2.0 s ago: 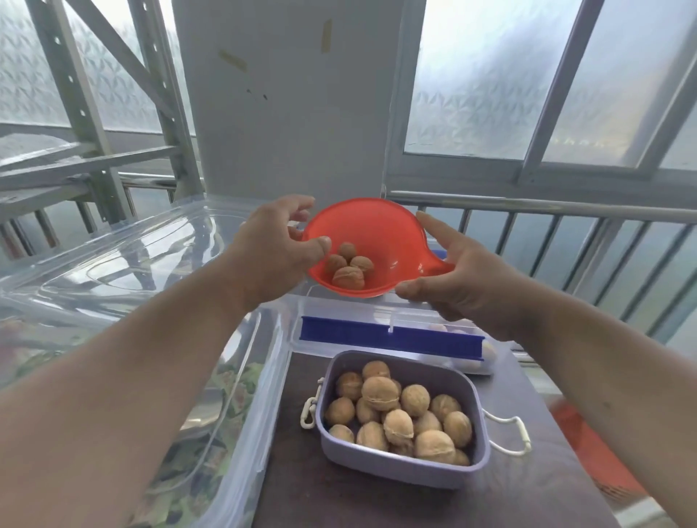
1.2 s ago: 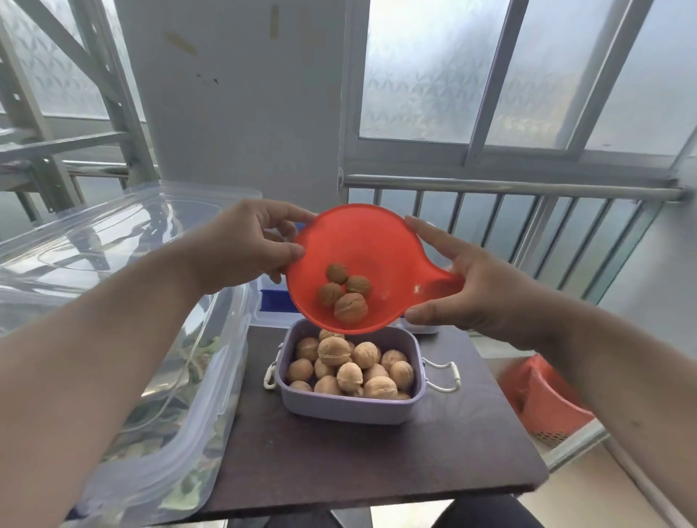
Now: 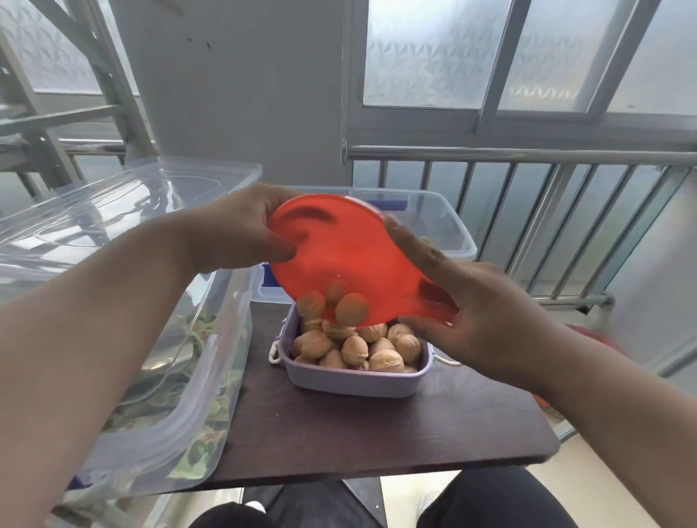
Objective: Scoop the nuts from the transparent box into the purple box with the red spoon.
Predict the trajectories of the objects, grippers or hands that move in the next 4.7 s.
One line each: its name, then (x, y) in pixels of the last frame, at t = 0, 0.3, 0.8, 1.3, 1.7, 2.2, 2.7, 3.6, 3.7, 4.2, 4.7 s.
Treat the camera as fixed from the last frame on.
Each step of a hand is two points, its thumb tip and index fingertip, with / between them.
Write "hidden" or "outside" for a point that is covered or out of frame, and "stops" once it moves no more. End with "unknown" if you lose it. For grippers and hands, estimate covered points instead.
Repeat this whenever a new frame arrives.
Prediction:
red plastic scoop: (343, 259) (352, 254) (329, 248) (362, 238) (365, 267) (381, 180) (344, 181) (390, 217) (390, 220) (332, 228) (297, 236)
bunch of four walnuts: (331, 309) (334, 344) hidden hidden hidden hidden hidden hidden hidden hidden hidden
left hand: (292, 247)/(330, 232) (293, 245)/(335, 229) (297, 231)/(316, 213) (298, 242)/(332, 215) (295, 250)/(341, 232) (313, 212)/(324, 165) (310, 235)/(297, 250) (323, 241)/(293, 258) (323, 241)/(293, 258) (303, 243)/(291, 243) (281, 247)/(267, 207)
right hand: (402, 318)/(387, 213) (411, 303)/(397, 207) (406, 315)/(389, 207) (429, 311)/(434, 179) (432, 337)/(437, 220) (418, 245)/(443, 128) (398, 205)/(350, 156) (435, 216)/(383, 185) (429, 225)/(387, 181) (379, 248)/(341, 191) (342, 264)/(305, 206)

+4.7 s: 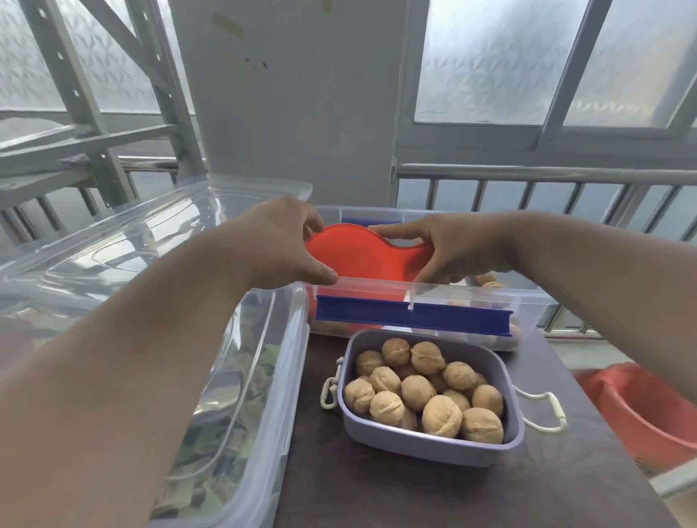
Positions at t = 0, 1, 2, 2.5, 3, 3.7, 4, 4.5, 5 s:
red plastic scoop: (354, 265) (364, 263) (432, 255) (434, 291) (436, 281) (420, 294) (455, 227) (445, 231) (445, 263)
bunch of three walnuts: hidden (341, 270) (432, 299) (426, 354) (431, 385) (431, 385) (431, 385) hidden hidden
left hand: (340, 278)/(323, 232) (340, 257)/(319, 223) (358, 253)/(373, 219) (362, 286)/(401, 247) (366, 275)/(397, 255) (343, 289)/(370, 282) (358, 253)/(373, 215) (362, 277)/(366, 283) (361, 279)/(366, 280)
right hand: (405, 298)/(364, 232) (381, 279)/(379, 274) (495, 329)/(491, 200) (500, 375)/(511, 242) (514, 359)/(517, 244) (493, 375)/(495, 256) (495, 314)/(542, 187) (488, 256)/(454, 182) (493, 283)/(450, 217)

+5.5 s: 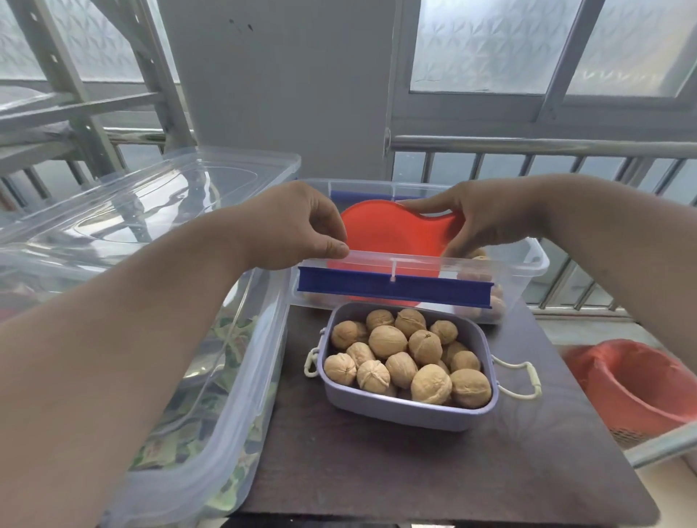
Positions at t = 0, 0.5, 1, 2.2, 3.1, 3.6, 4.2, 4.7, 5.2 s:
red plastic scoop: (388, 241) (343, 229) (335, 222) (338, 231) (346, 214) (409, 213) (415, 245) (407, 246) (422, 232)
pair of walnuts: hidden hidden hidden hidden hidden (400, 247) (394, 289) (381, 314) (369, 341)
left hand: (347, 250)/(345, 247) (347, 250)/(319, 196) (347, 248)/(314, 197) (349, 251)/(311, 206) (338, 196)/(310, 172) (338, 204)/(348, 181) (336, 234)/(368, 215) (341, 230)/(367, 224) (353, 223)/(372, 207)
right hand: (436, 268)/(392, 206) (374, 252)/(352, 206) (361, 246)/(339, 189) (373, 245)/(346, 202) (383, 226)/(369, 220) (464, 274)/(450, 190) (461, 333)/(509, 186) (455, 343)/(490, 213) (474, 333)/(518, 200)

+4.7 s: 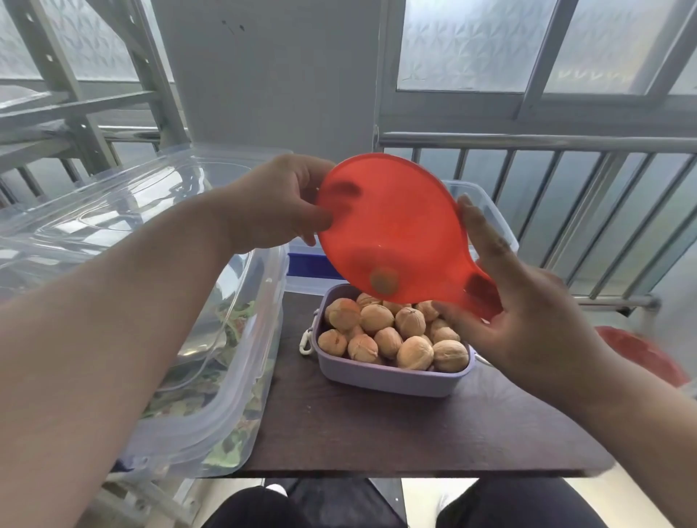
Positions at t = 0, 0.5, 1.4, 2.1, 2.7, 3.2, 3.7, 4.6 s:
red plastic scoop: (392, 229) (404, 214) (428, 171) (423, 212) (421, 233) (353, 220) (368, 198) (457, 233)
pair of walnuts: (370, 293) (359, 317) stops
bunch of three walnuts: hidden hidden hidden hidden hidden hidden (357, 219) (439, 273)
left hand: (332, 217)/(356, 210) (343, 208)/(360, 195) (340, 215)/(350, 195) (348, 235)/(355, 239) (349, 235)/(351, 232) (348, 221)/(336, 182) (329, 181)/(330, 168) (379, 233)/(372, 214)
right hand: (436, 314)/(462, 194) (451, 303)/(484, 182) (451, 241)/(490, 134) (462, 223)/(425, 164) (464, 241)/(431, 188) (387, 233)/(368, 202) (425, 215)/(397, 196) (525, 299)/(524, 189)

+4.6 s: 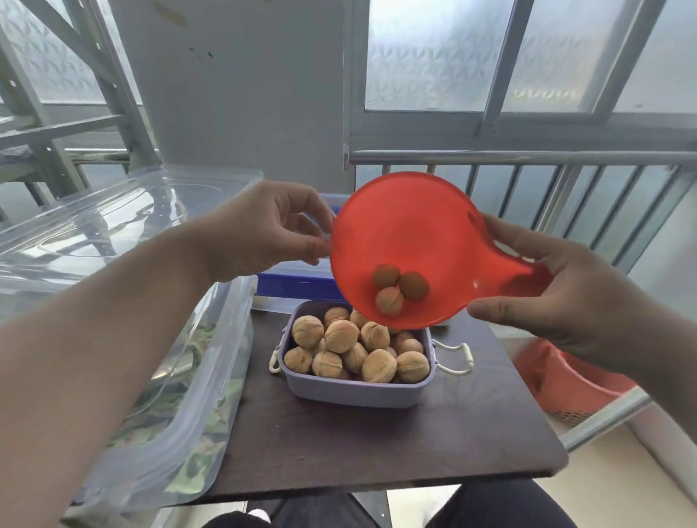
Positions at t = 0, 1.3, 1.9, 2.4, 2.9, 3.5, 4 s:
red plastic scoop: (409, 249) (397, 254) (375, 247) (371, 256) (379, 248) (366, 196) (403, 229)
bunch of three walnuts: (396, 287) (339, 308) stops
left hand: (339, 252)/(332, 233) (334, 247)/(337, 223) (316, 236)/(331, 222) (314, 250)/(332, 232) (326, 238)/(329, 222) (311, 252)/(311, 215) (307, 252)/(299, 249)
right hand: (472, 310)/(466, 207) (447, 336)/(452, 231) (434, 330)/(447, 217) (426, 330)/(441, 222) (429, 329)/(452, 213) (429, 214)/(412, 155) (451, 203)/(416, 207)

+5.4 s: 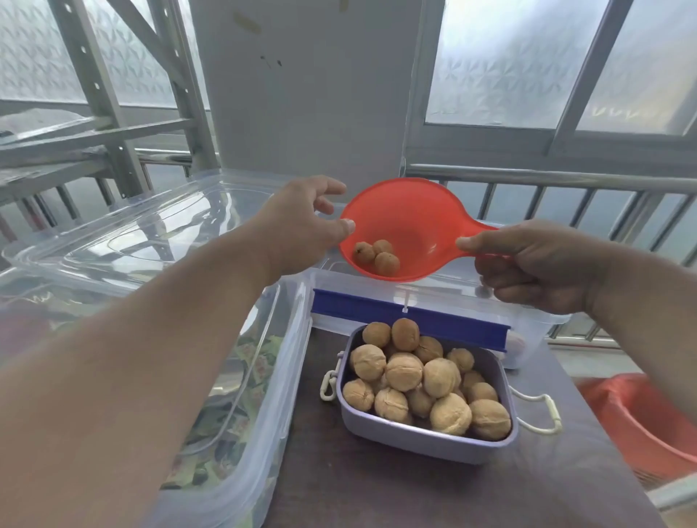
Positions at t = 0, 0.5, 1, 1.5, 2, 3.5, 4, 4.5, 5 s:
red plastic scoop: (402, 230) (466, 239) (514, 260) (507, 260) (516, 271) (455, 241) (460, 250) (482, 267) (452, 274)
bunch of three walnuts: (377, 256) (439, 276) (485, 305) (476, 314) (483, 344) hidden hidden hidden hidden
left hand: (353, 221)/(345, 187) (391, 251)/(398, 186) (408, 271)/(428, 207) (403, 272)/(417, 213) (413, 277)/(424, 217) (371, 278)/(367, 250) (380, 279)/(371, 272) stops
right hand: (455, 247)/(477, 255) (536, 309)/(523, 233) (570, 351)/(600, 220) (551, 375)/(593, 238) (572, 382)/(604, 245) (502, 246)/(449, 205) (503, 236)/(451, 224) (528, 226)/(482, 229) (513, 258)/(476, 248)

